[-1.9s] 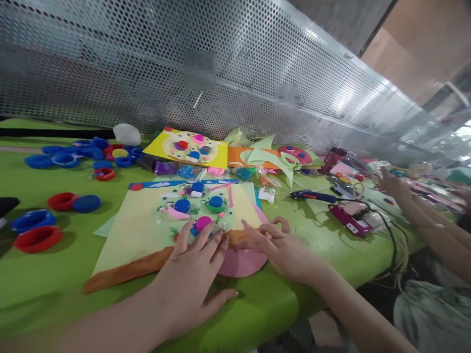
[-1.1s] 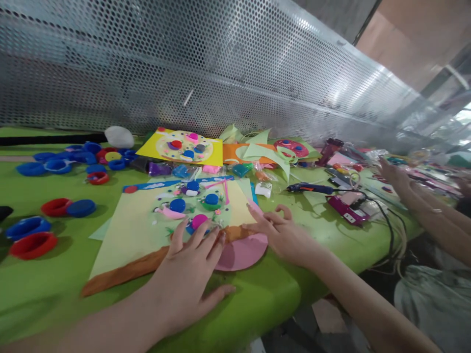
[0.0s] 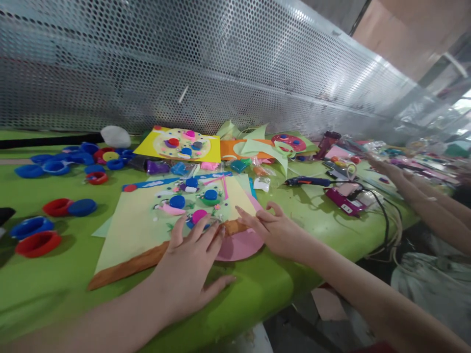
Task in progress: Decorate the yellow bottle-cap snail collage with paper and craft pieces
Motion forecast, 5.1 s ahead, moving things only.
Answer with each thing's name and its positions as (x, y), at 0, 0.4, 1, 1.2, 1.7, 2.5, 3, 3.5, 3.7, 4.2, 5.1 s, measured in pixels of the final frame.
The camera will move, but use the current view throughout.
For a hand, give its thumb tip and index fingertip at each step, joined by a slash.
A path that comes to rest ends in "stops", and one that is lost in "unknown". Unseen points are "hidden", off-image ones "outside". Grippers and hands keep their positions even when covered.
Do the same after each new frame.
right hand: (263, 227)/(239, 207) (268, 225)/(249, 207) (275, 226)/(249, 205) (276, 223)/(249, 203) (283, 223)/(257, 201) (279, 227)/(252, 202) (279, 230)/(255, 202) (282, 228)/(256, 206) (280, 234)/(255, 206) (280, 229)/(257, 204) (280, 227)/(267, 196)

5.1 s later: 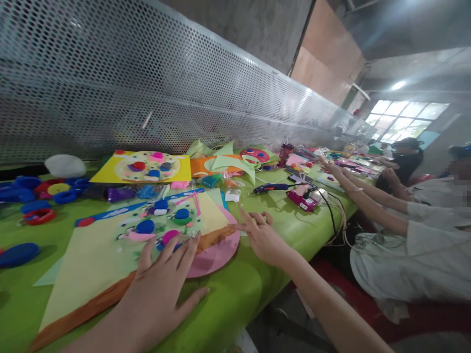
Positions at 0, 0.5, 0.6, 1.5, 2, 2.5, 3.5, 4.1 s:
small clear bag of orange-brown clay: (231, 182) (231, 182) (231, 182) (231, 182) (231, 182) (231, 182) (224, 180) (183, 226)
left hand: (209, 284)/(201, 242) (210, 284)/(200, 237) (209, 285)/(199, 238) (142, 232)/(127, 189) (94, 232)/(90, 214) unknown
right hand: (251, 234)/(235, 207) (245, 242)/(231, 213) (245, 240)/(234, 210) (245, 244)/(228, 217) (231, 256)/(201, 225) (229, 191)/(227, 178) (227, 185)/(224, 176) (192, 244)/(196, 222)

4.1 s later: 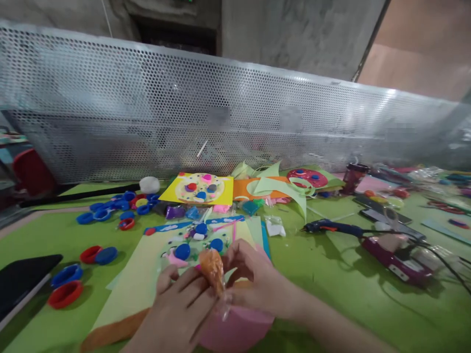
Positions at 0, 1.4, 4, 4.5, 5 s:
small clear bag of orange-brown clay: (213, 271) (207, 285) hidden hidden hidden
left hand: (214, 297)/(223, 297) (204, 291)/(204, 318) unknown
right hand: (217, 310)/(228, 267) (216, 314)/(212, 308) (246, 305)/(216, 267) (250, 306)/(216, 270) (256, 305)/(222, 263)

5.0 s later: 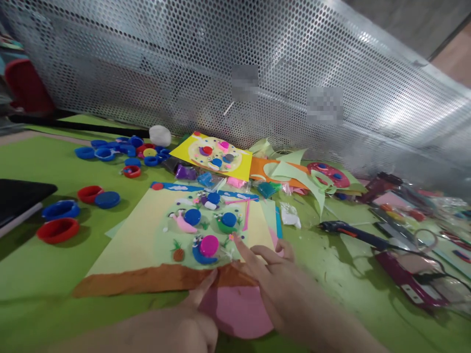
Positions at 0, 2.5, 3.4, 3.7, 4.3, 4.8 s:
small clear bag of orange-brown clay: hidden (106, 208) (157, 309) (154, 272) (147, 239) (158, 244)
left hand: outside/(222, 337) (105, 158)/(105, 187) (155, 292)/(123, 327) (148, 254)/(125, 283) (166, 258)/(174, 203) (160, 245)/(170, 230)
right hand: (266, 290)/(235, 239) (236, 338)/(241, 261) (155, 324)/(148, 293) (153, 294)/(151, 271) (170, 250)/(147, 247) (164, 252)/(148, 257)

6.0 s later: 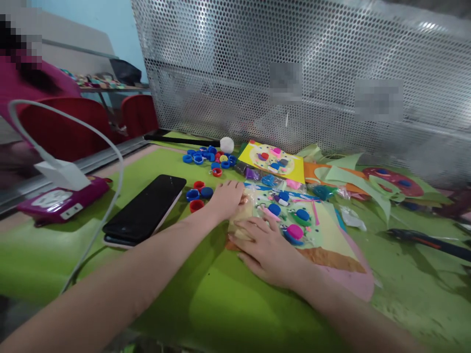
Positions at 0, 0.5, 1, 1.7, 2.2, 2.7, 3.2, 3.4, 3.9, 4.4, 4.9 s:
right hand: (239, 252)/(229, 241) (239, 260)/(228, 229) (237, 263)/(226, 223) (233, 260)/(229, 216) (237, 266)/(229, 220) (241, 261)/(235, 217) (239, 267)/(229, 226) (235, 265)/(230, 218) (245, 249)/(241, 206) (240, 251)/(233, 216) (242, 263)/(236, 221)

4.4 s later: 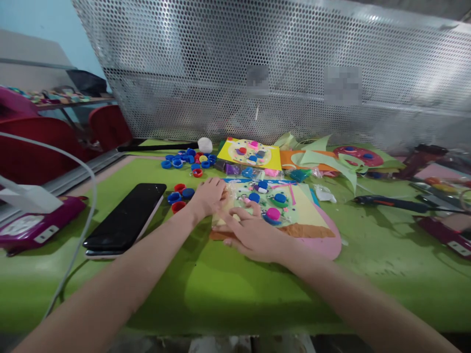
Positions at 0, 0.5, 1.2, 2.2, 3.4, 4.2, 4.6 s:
small clear bag of orange-brown clay: (224, 195) (225, 195) (224, 195) (225, 195) (245, 200) (231, 193) (233, 198)
left hand: (223, 195)/(223, 190) (224, 194)/(223, 190) (224, 194)/(223, 191) (225, 194)/(223, 192) (242, 203)/(239, 196) (233, 197)/(228, 194) (232, 201)/(230, 198)
right hand: (222, 240)/(213, 210) (225, 250)/(217, 215) (223, 249)/(212, 214) (245, 229)/(235, 201) (258, 202)/(254, 176) (258, 205)/(254, 183) (237, 232)/(221, 212)

